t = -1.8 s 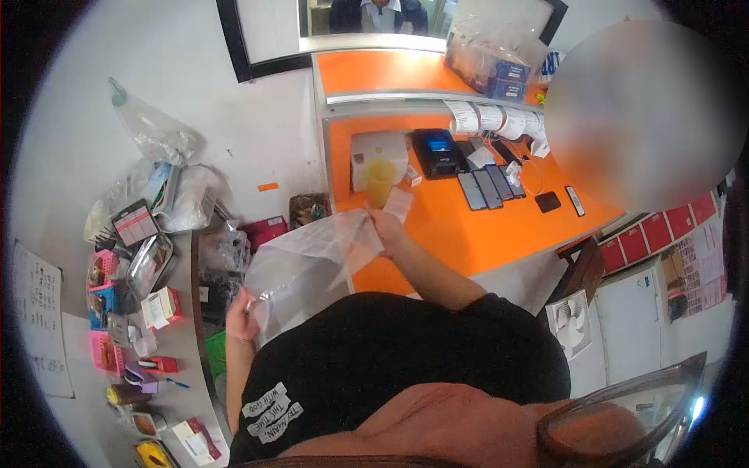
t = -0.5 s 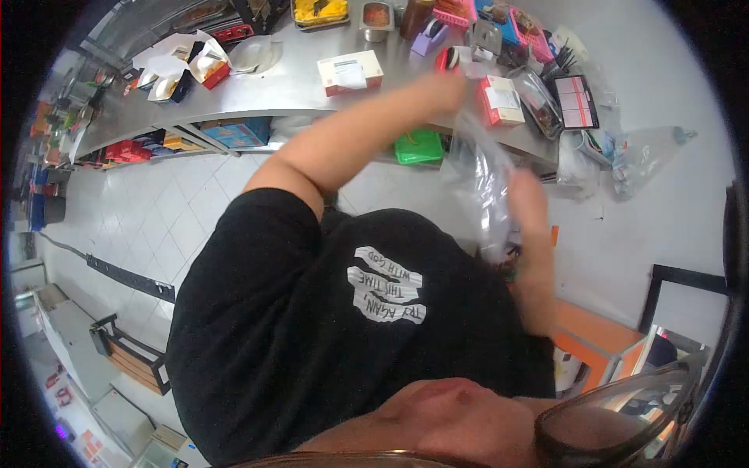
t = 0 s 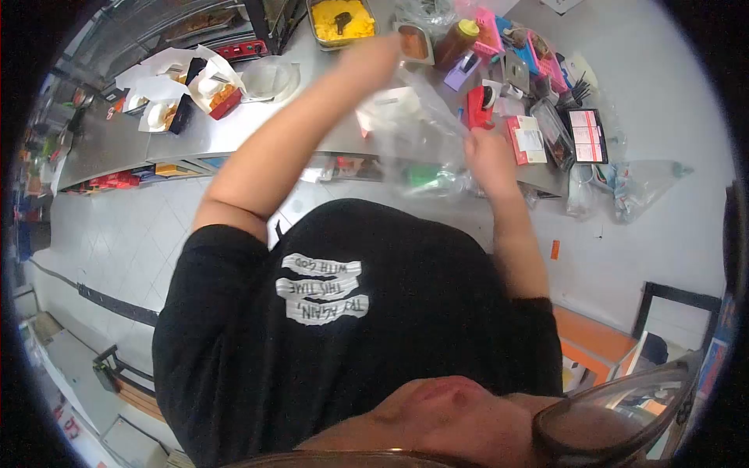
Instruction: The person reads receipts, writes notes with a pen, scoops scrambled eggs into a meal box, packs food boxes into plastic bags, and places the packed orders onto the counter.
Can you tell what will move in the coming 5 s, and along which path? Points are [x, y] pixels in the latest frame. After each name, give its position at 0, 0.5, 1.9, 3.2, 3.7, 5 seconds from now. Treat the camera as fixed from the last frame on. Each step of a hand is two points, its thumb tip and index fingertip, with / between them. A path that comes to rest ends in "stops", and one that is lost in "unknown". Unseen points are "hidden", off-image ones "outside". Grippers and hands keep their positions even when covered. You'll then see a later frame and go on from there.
clear plastic bag: [421, 131] [339, 154] [326, 117] [384, 106] [427, 102] [424, 97]
red and white meal box: [389, 111] [389, 111] [299, 103] [324, 153] stops
left hand: [388, 57]/[391, 49] [268, 174]/[274, 168] [286, 142]/[272, 101] [340, 93]/[337, 88] [361, 65]/[350, 71] [390, 59]/[383, 46]
right hand: [465, 136]/[474, 141] [393, 150]/[396, 160] [281, 96]/[299, 43] [447, 87]/[448, 95] [554, 88]/[553, 90] [504, 53]/[502, 50]

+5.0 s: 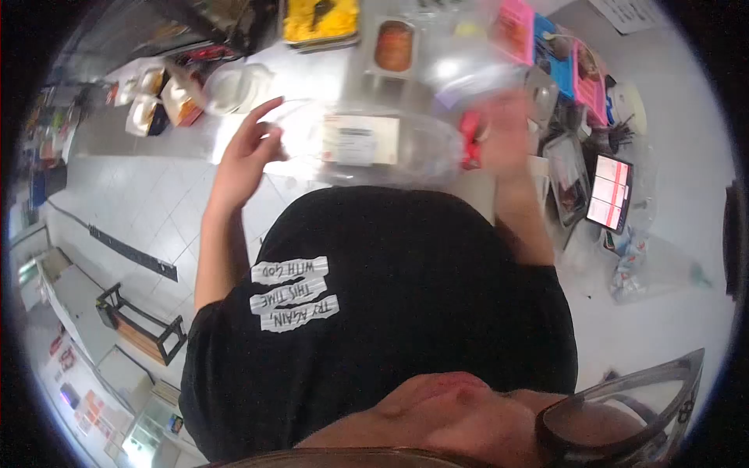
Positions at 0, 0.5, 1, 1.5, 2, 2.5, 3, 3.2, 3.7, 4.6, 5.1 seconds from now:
clear plastic bag: [369, 143] [356, 156] [350, 146] [346, 166] [333, 168] [345, 103] [383, 142] [377, 138] [384, 141] [369, 164] [371, 153]
red and white meal box: [360, 140] [327, 152] [316, 172] [311, 204] [314, 225] [342, 136] [391, 152] [382, 142] [388, 141] [378, 143] [374, 151]
left hand: [280, 133]/[282, 105] [272, 176]/[290, 148] [308, 137]/[340, 112] [333, 134]/[356, 165] [337, 240]/[362, 234] [338, 65]/[349, 72] [379, 151]/[378, 137] [375, 148]/[369, 140] [381, 149]/[377, 134] [365, 147]/[373, 141] [377, 145]/[376, 139]
right hand: [477, 108]/[475, 100] [384, 162]/[384, 141] [330, 134]/[336, 102] [341, 184]/[343, 147] [210, 125]/[197, 105] [342, 148]/[387, 104] [482, 152]/[476, 149] [563, 113]/[561, 113] [564, 107]/[564, 107] [378, 148]/[378, 142] [380, 149]/[383, 148]

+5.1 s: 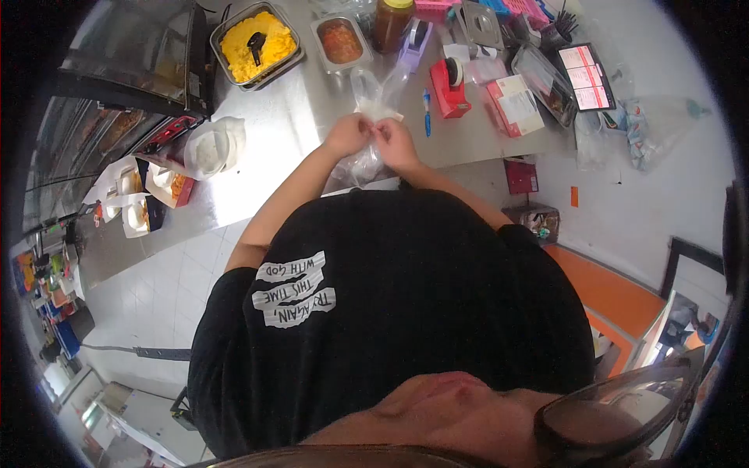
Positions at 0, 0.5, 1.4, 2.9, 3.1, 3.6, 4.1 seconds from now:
clear plastic bag: [367, 143] [364, 144] [368, 141] hidden [339, 122] stops
red and white meal box: [370, 138] [368, 138] [370, 138] hidden [335, 126] stops
printed paper receipt: hidden hidden hidden [593, 411] [590, 433] [630, 346] [505, 160]
left hand: [370, 130]/[366, 126] [369, 132]/[369, 130] [368, 135]/[368, 131] [504, 247]/[506, 228] [506, 244]/[508, 228] [610, 373]/[626, 333] [505, 157]/[522, 111]
right hand: [375, 132]/[378, 130] [377, 132]/[377, 129] [379, 136]/[378, 132] [594, 416]/[589, 421] [593, 430]/[593, 433] [631, 342]/[636, 343] [510, 192]/[509, 187]

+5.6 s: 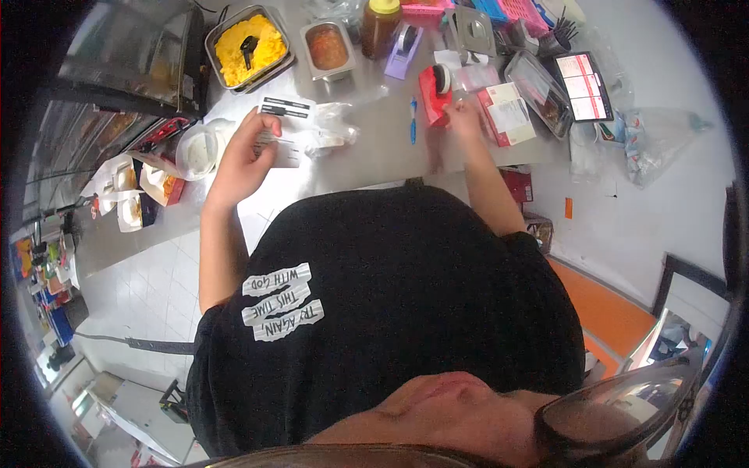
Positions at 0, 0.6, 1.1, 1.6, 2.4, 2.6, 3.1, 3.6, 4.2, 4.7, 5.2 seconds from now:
clear plastic bag: [325, 126] [325, 126] [325, 126] [325, 126] [323, 125] [322, 123] [433, 189] [567, 373] [628, 405] [638, 380] [640, 368]
red and white meal box: [325, 129] [325, 129] [325, 129] [325, 129] [314, 128] [316, 129] [420, 195] [564, 361] [627, 399] [640, 373] [639, 364]
printed paper receipt: [281, 131] [260, 156] [277, 143] [292, 146] [306, 128] [312, 127] [376, 185] [566, 346] [635, 392] [643, 368] hidden
left hand: [270, 149]/[274, 137] [249, 171]/[252, 158] [272, 156]/[268, 156] [294, 160]/[301, 161] [290, 139]/[284, 140] [294, 143]/[301, 137] [350, 186]/[366, 187] [559, 348]/[575, 323] [571, 348]/[581, 312] [494, 291]/[485, 255] [500, 275]/[487, 242]
right hand: [445, 106]/[449, 110] [399, 119]/[399, 117] [274, 107]/[273, 107] [261, 118]/[269, 114] [326, 153]/[328, 157] [338, 153]/[338, 156] [427, 195]/[417, 189] [564, 371]/[570, 351] [623, 418]/[624, 406] [638, 394]/[631, 399] [637, 378]/[641, 379]

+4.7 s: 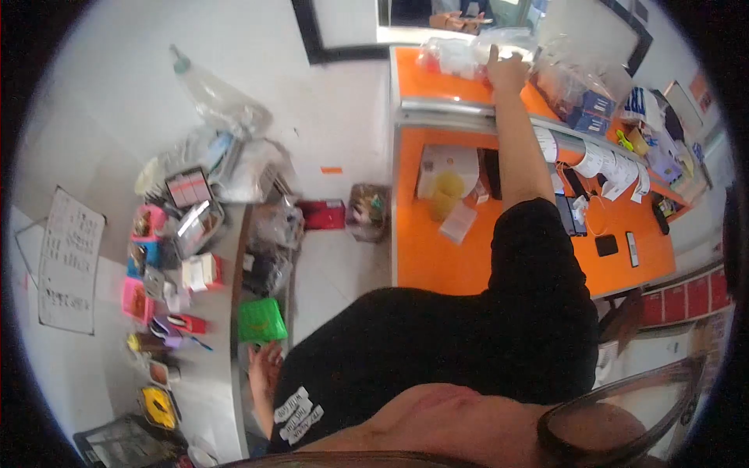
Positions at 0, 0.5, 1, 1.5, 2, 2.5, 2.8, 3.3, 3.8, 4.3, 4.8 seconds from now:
clear plastic bag: [468, 56] [451, 59] [356, 71] hidden hidden hidden hidden hidden hidden hidden hidden
red and white meal box: [456, 58] [446, 64] [353, 74] hidden hidden hidden hidden hidden hidden hidden hidden
clear plastic bag: hidden hidden hidden hidden hidden hidden hidden hidden hidden [238, 152] [168, 217]
left hand: [260, 350]/[249, 342] [251, 341]/[244, 336] [202, 338]/[204, 331] [192, 309]/[197, 310] [191, 269]/[196, 272] [196, 269]/[201, 272] [200, 277]/[206, 279] [200, 279]/[205, 281] [203, 284]/[208, 286] [201, 304]/[205, 306] [192, 301]/[190, 286]
right hand: [491, 48]/[510, 56] [467, 60]/[471, 49] [243, 241]/[250, 240] [254, 168]/[254, 165] [241, 155]/[240, 156] [254, 165]/[256, 162] [244, 158]/[247, 157] [253, 167]/[252, 164] [248, 162]/[249, 161] [233, 144]/[238, 145] [162, 187]/[155, 194]

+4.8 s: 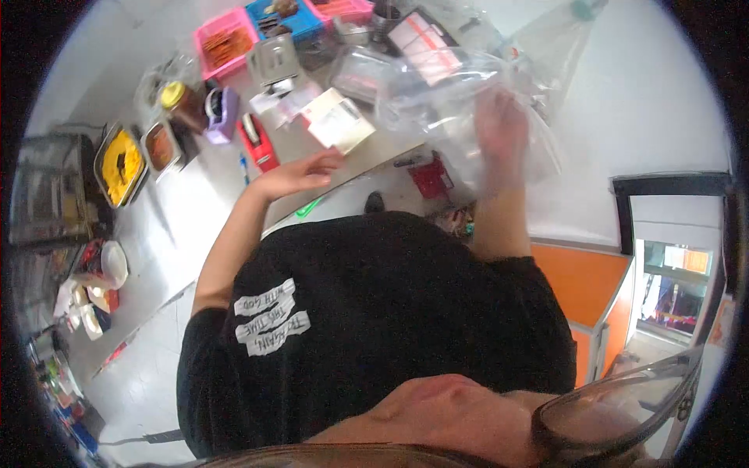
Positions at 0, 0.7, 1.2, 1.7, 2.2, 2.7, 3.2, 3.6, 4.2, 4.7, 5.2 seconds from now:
clear plastic bag: [468, 115] [351, 212] [343, 171] [378, 191] [349, 241] [282, 221] [216, 215] [215, 220] [191, 243] [200, 238] [206, 195]
red and white meal box: [338, 121] [338, 121] [338, 121] [338, 121] [338, 121] [338, 121] [333, 124] [264, 156] [216, 225] [196, 242] [219, 202]
left hand: [328, 181]/[337, 153] [300, 184]/[313, 190] [269, 157]/[269, 153] [334, 147]/[346, 133] [293, 226]/[296, 218] [190, 217]/[195, 218] [170, 237]/[164, 224] [187, 256]/[166, 228] [166, 282]/[150, 252] [184, 279]/[167, 255] [151, 257]/[149, 229]
right hand: [516, 96]/[503, 84] [438, 186]/[437, 186] [406, 219]/[409, 220] [406, 206]/[416, 205] [406, 258]/[410, 258] [362, 232]/[348, 229] [311, 137]/[333, 96] [253, 176]/[243, 116] [228, 244]/[192, 238] [210, 249]/[189, 230] [276, 110]/[278, 101]

